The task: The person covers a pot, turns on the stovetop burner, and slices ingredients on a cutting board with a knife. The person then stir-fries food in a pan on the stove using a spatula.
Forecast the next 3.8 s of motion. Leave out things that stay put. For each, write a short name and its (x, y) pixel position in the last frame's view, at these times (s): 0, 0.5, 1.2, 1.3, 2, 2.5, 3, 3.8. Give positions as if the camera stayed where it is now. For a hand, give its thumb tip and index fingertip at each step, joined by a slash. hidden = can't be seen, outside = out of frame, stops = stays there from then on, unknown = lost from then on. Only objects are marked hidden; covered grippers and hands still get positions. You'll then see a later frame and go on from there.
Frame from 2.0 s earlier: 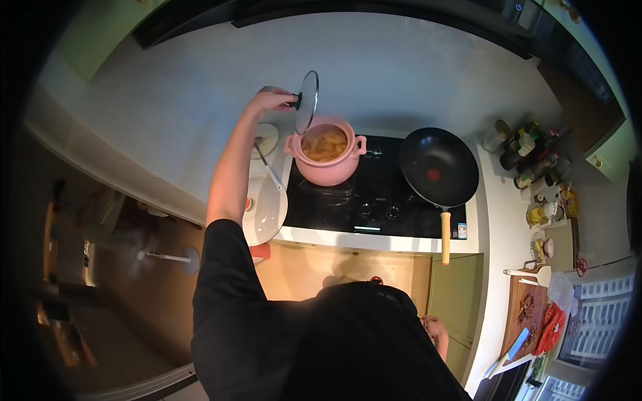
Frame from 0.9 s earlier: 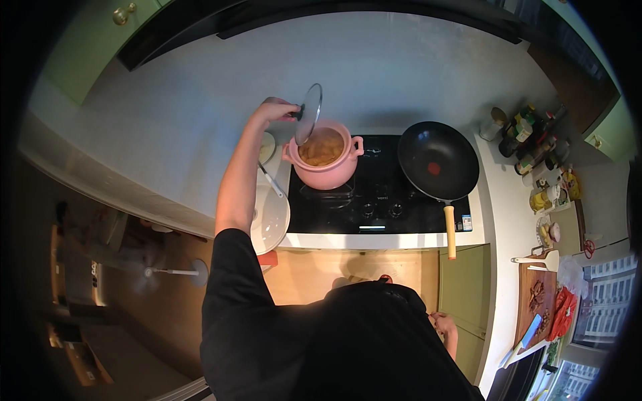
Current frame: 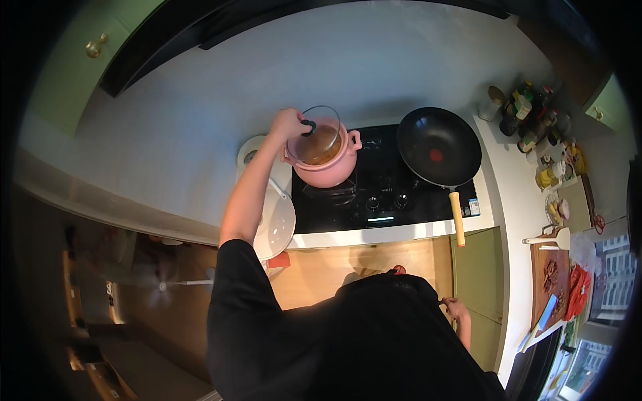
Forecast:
left hand: (307, 128)/(301, 120) (316, 137)/(309, 128) (369, 158)/(368, 153) (388, 187)/(388, 183) (403, 202)/(396, 191) (406, 201)/(396, 198) (405, 201)/(397, 197) (400, 202)/(394, 195)
right hand: (444, 299)/(440, 305) (438, 304)/(435, 309) (434, 329)/(431, 332) (432, 345)/(428, 347) (510, 369)/(506, 369) (513, 383)/(507, 389) (512, 384)/(508, 388) (519, 374)/(516, 373)

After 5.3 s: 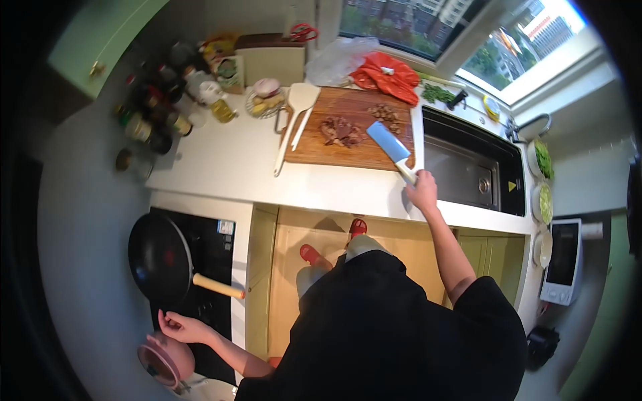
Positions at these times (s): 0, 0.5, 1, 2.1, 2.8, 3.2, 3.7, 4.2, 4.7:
cleaver with white handle: (391, 146) (411, 140) (406, 132) hidden (171, 251) (179, 224) (357, 121) (413, 131) (396, 125)
diced meat pieces: (385, 115) (385, 115) (385, 113) hidden (170, 246) (165, 262) stops
left hand: (166, 314)/(160, 312) (355, 154)/(354, 144) (399, 110)/(390, 99) (411, 105)/(408, 98) (149, 243)/(149, 245) (114, 255)/(123, 251) (186, 169)/(184, 161) (386, 122)/(385, 117) (343, 113)/(340, 109)
right hand: (411, 186)/(417, 174) (424, 160)/(427, 155) (414, 145)/(413, 145) (405, 143)/(405, 139) (180, 264)/(185, 261) (187, 236)/(191, 234) (366, 144)/(369, 142) (422, 145)/(422, 150) (404, 138)/(409, 134)

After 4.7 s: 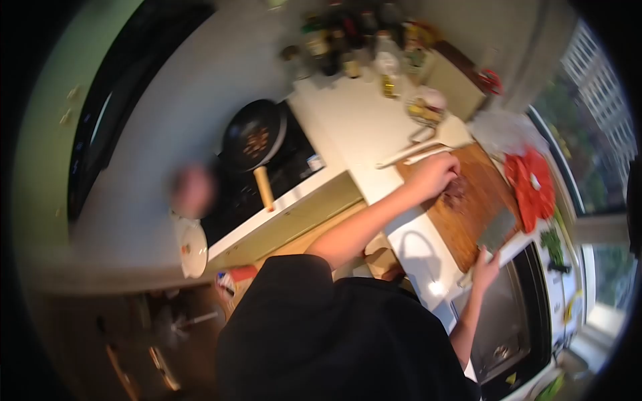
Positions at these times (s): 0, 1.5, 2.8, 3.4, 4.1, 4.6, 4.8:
white spatula: (436, 142) (436, 142) (426, 190) (319, 155) (260, 133) (275, 134) (281, 121)
left hand: (454, 176)/(455, 171) (526, 305)/(537, 298) (355, 258)/(355, 268) (246, 227)/(246, 232) (254, 184)/(271, 188) (252, 195)/(244, 192) (249, 196)/(242, 195)
right hand: (486, 248)/(494, 250) (493, 347)/(501, 351) (436, 209)/(437, 208) (334, 200)/(338, 189) (255, 141)/(255, 136) (263, 145)/(260, 139) (265, 140)/(261, 134)

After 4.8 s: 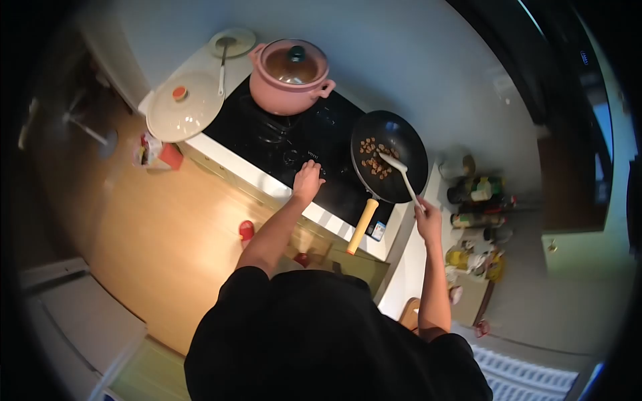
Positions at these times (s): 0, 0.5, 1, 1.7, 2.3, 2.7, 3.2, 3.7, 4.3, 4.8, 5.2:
white spatula: (400, 169) (395, 170) (388, 186) (412, 205) (401, 159) (396, 197) (393, 178) (404, 150) (391, 175) (412, 201) (400, 161)
left hand: (322, 180)/(319, 169) (323, 174)/(319, 164) (374, 216)/(370, 228) (376, 230)/(367, 234) stops
right hand: (416, 207)/(418, 196) (409, 209)/(411, 200) (409, 222)/(409, 212) (434, 249)/(438, 239) (414, 195)/(415, 188) (423, 233)/(422, 225) (419, 210)/(418, 203) (419, 187)/(419, 181) (416, 199)/(414, 192) (442, 236)/(440, 226) (415, 192)/(416, 184)

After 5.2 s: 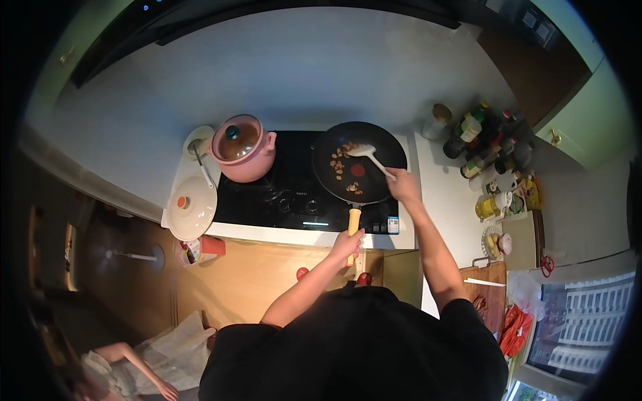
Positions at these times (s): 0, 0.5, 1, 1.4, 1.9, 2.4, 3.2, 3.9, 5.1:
white spatula: (369, 155) (366, 162) (369, 172) (397, 165) (381, 176) (362, 166) (371, 178) (358, 161) (355, 162)
right hand: (388, 176)/(387, 168) (388, 183)/(388, 175) (390, 198)/(390, 190) (426, 203)/(425, 193) (407, 201)/(407, 194) (384, 193)/(383, 184) (394, 204)/(393, 195) (381, 191)/(380, 182) (379, 190)/(377, 181)

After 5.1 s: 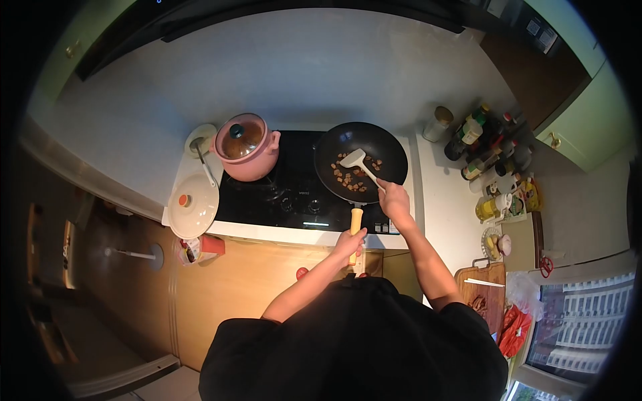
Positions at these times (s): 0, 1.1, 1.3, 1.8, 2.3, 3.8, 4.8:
white spatula: (359, 162) (383, 171) (374, 175) (354, 161) (380, 182) (380, 188) (387, 175)
right hand: (382, 190)/(380, 181) (404, 198)/(403, 189) (396, 202)/(395, 193) (374, 183)/(373, 176) (406, 208)/(403, 201) (405, 210)/(403, 202) (408, 204)/(408, 196)

